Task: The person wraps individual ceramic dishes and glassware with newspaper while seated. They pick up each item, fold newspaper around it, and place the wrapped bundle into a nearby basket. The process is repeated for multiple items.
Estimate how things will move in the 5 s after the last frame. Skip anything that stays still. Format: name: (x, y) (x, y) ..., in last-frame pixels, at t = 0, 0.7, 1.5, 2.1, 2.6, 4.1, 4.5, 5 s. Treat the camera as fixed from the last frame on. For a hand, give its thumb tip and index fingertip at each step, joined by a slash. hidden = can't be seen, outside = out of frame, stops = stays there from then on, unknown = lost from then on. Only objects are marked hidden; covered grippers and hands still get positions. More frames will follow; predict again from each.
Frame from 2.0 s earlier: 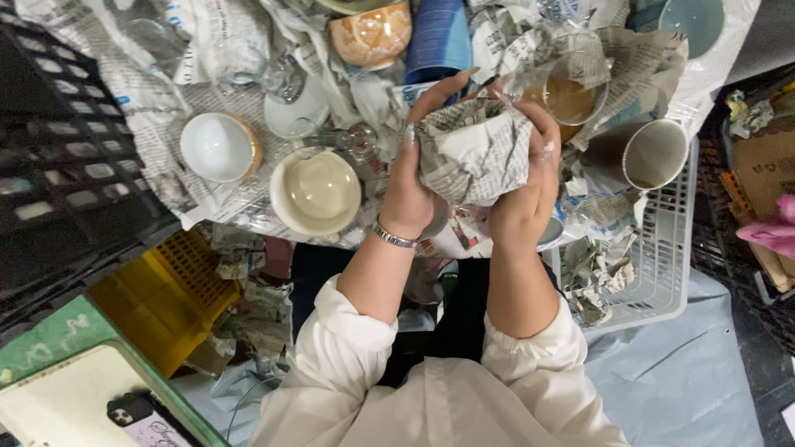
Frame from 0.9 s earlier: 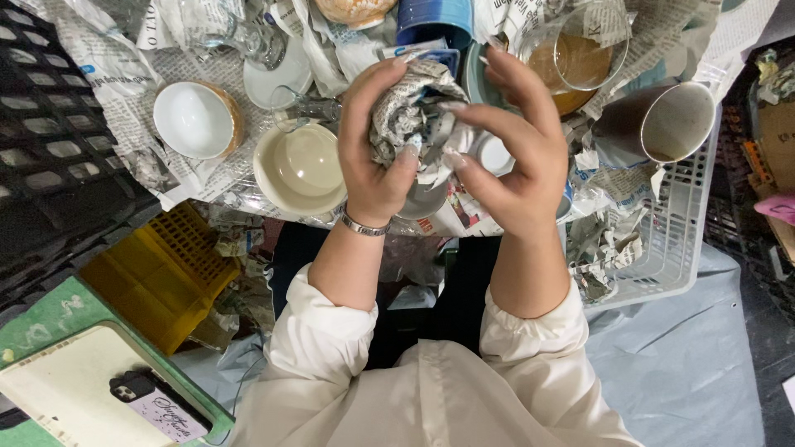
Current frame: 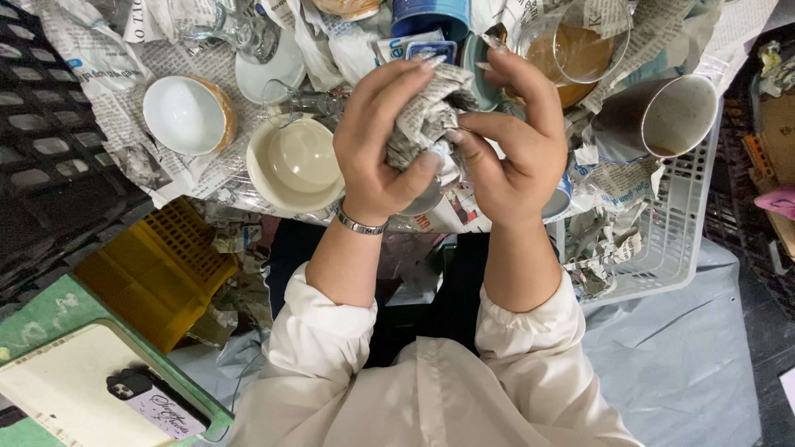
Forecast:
newspaper sheet with photo and blue headline: (431, 118) (582, 117) (542, 96) (457, 117) (419, 116) (457, 80) (466, 75) (442, 76)
newspaper sheet with blue drop logo: hidden (389, 61) (359, 49) stops
left hand: (435, 148)/(419, 70) (404, 81)/(345, 37) (448, 107)/(408, 37) (417, 90)/(419, 86) (375, 92)/(378, 75) (374, 94)/(386, 87) (323, 83)/(336, 44) (355, 95)/(361, 65)
right hand: (447, 137)/(465, 118) (629, 109)/(622, 61) (577, 101)/(583, 73) (539, 95)/(524, 123) (443, 140)/(464, 87) (428, 148)/(527, 55) (535, 79)/(542, 67) (477, 128)/(504, 69)

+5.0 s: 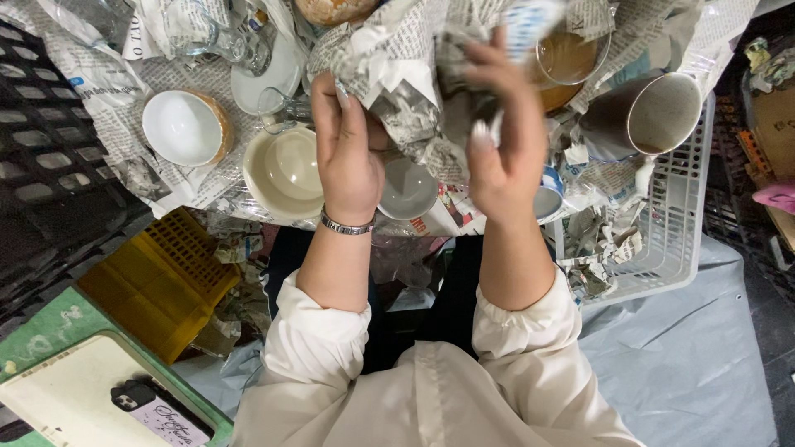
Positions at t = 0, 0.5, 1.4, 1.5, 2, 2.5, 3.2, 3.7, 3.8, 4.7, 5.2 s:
newspaper sheet with photo and blue headline: (429, 81) (549, 219) (478, 360) (488, 360) (468, 345) (464, 334) (472, 313) (479, 306) (478, 302) (491, 300) (477, 300)
left hand: (347, 103)/(352, 74) (424, 302)/(402, 264) (484, 311)/(502, 298) (493, 344)/(519, 348) (408, 387)/(453, 375) (437, 375)/(424, 366) (430, 318)/(430, 308) (471, 361)/(492, 359) (485, 357)/(504, 343) (497, 326)/(497, 286) (487, 328)/(476, 286)
right hand: (465, 129)/(487, 71) (505, 306)/(498, 295) (481, 436)/(462, 409) (490, 441)/(469, 396) (514, 370)/(495, 355) (519, 368)/(515, 356) (524, 312)/(516, 303) (516, 303)/(508, 295) (518, 300)/(509, 292) (540, 336)/(550, 334) (494, 317)/(497, 287)

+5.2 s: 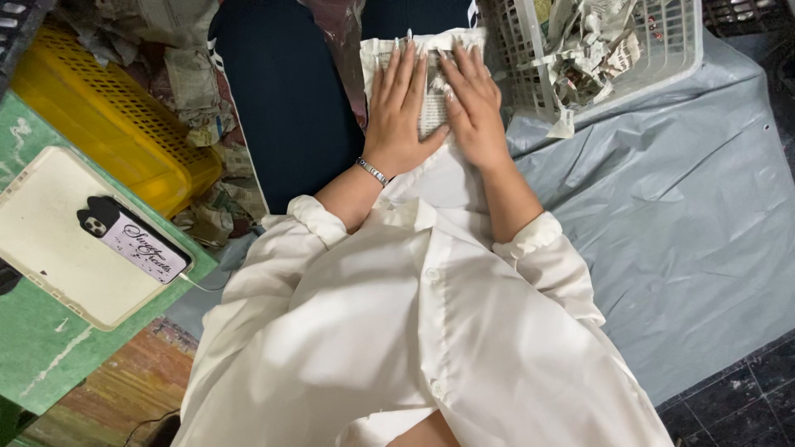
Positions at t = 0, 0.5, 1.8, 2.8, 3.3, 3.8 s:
newspaper sheet with photo and blue headline: (426, 81) (431, 88) (460, 68) (439, 80) (441, 84) (458, 117)
left hand: (446, 123)/(420, 57) (437, 107)/(395, 48) (451, 145)/(453, 112) (435, 134)/(402, 71) (447, 161)/(461, 78) (419, 159)/(457, 126)
right hand: (448, 101)/(444, 59) (469, 77)/(479, 38) (493, 105)/(510, 69) (448, 130)/(420, 112) (480, 162)/(457, 141) (491, 157)/(466, 131)

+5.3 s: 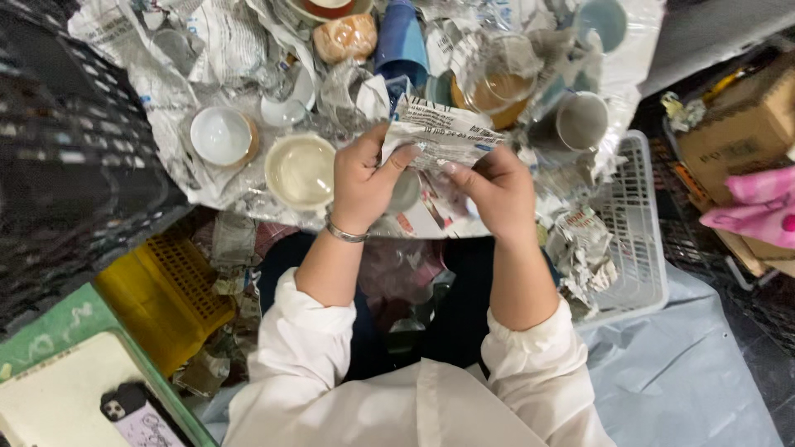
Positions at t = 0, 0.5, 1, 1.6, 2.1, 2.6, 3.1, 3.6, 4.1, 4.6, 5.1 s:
newspaper sheet with photo and blue headline: (441, 134) (525, 68) (457, 73) (472, 55) outside stops
newspaper sheet with blue drop logo: (354, 97) (354, 97) (354, 97) (362, 95) (393, 105) (443, 122) (440, 133) (450, 132) (411, 159) (445, 146) (450, 144)
left hand: (412, 153)/(403, 132) (380, 118)/(358, 82) (389, 144)/(358, 82) (398, 118)/(357, 118) (417, 125)/(379, 116) (440, 170)/(438, 117) (435, 162)/(435, 149) (414, 108)/(406, 83) (392, 143)/(390, 110) (411, 147)/(408, 98) (385, 125)/(359, 92)
right hand: (453, 172)/(464, 149) (528, 116)/(550, 98) (485, 132)/(493, 106) (499, 118)/(497, 81) (464, 62)/(465, 14) (451, 138)/(479, 77) (479, 119)/(466, 74) (502, 101)/(474, 75) (431, 133)/(423, 105) (483, 108)/(457, 95) (503, 104)/(461, 89)

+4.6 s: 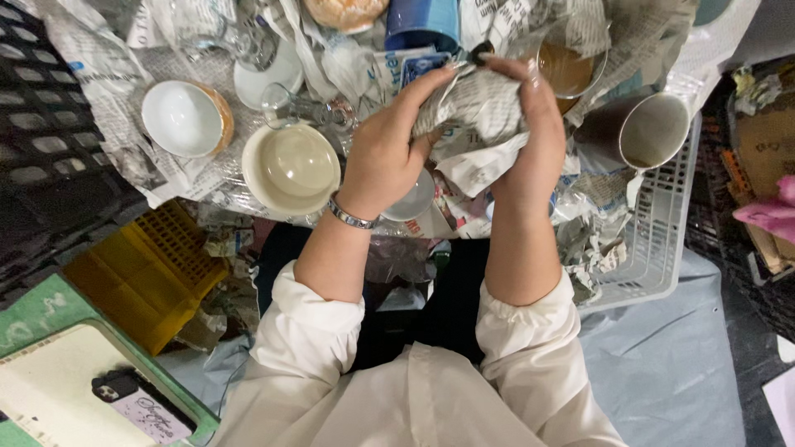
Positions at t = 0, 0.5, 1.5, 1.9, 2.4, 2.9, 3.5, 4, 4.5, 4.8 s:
newspaper sheet with blue drop logo: (475, 122) (478, 122) (487, 119) (471, 123) (441, 133) (472, 95) (488, 75) (459, 90) (481, 87) (500, 96)
white cup with blue flowers: hidden hidden hidden hidden hidden hidden hidden hidden (441, 117) (421, 99)
left hand: (437, 130)/(443, 72) (410, 105)/(379, 62) (447, 142)/(448, 144) (467, 154)/(449, 118) (466, 143)/(443, 80) (453, 142)/(452, 138) (460, 134)/(449, 95) (444, 102)/(432, 58) (445, 113)/(437, 61) (434, 105)/(446, 64)
right hand: (536, 90)/(503, 65) (562, 85)/(510, 59) (563, 102)/(523, 73) (536, 107)/(502, 77) (457, 139)/(459, 81) (532, 97)/(525, 51) (579, 86)/(553, 46) (523, 91)/(510, 73) (549, 92)/(543, 81) (588, 104)/(563, 94)

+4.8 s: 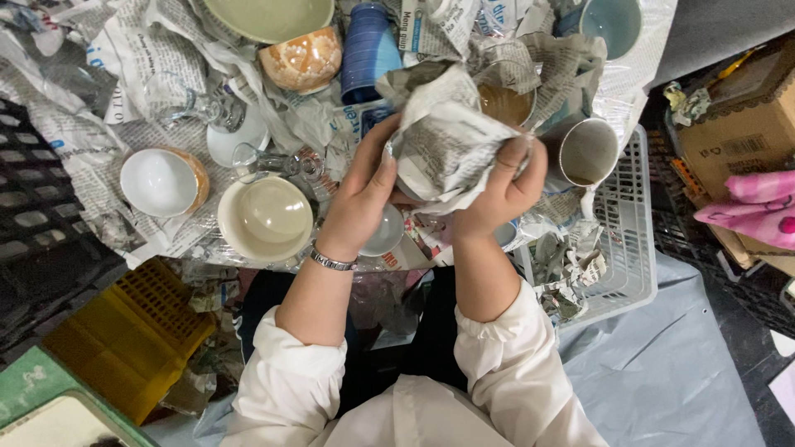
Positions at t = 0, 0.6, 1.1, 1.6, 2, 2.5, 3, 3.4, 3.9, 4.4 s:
newspaper sheet with blue drop logo: (447, 143) (498, 116) (493, 113) (490, 116) (486, 119) (481, 115) (431, 165) (428, 298) (469, 422) (464, 431)
white cup with blue flowers: (378, 152) (332, 123) (350, 139) (347, 133) (323, 135) (323, 135) (323, 135) (323, 135) hidden hidden
left hand: (389, 157)/(397, 119) (309, 139)/(297, 95) (321, 150)/(322, 105) (339, 145)/(334, 99) (333, 153)/(340, 106) (359, 151)/(362, 116) (397, 189)/(364, 136) (410, 272)/(392, 213) (422, 398)/(403, 371) (420, 439)/outside
right hand: (524, 142)/(503, 135) (579, 141)/(563, 110) (571, 138)/(558, 108) (565, 136)/(551, 104) (559, 136)/(548, 106) (550, 148)/(554, 99) (505, 128)/(469, 109) (483, 250)/(486, 199) (516, 388)/(516, 377) (503, 392)/(515, 394)

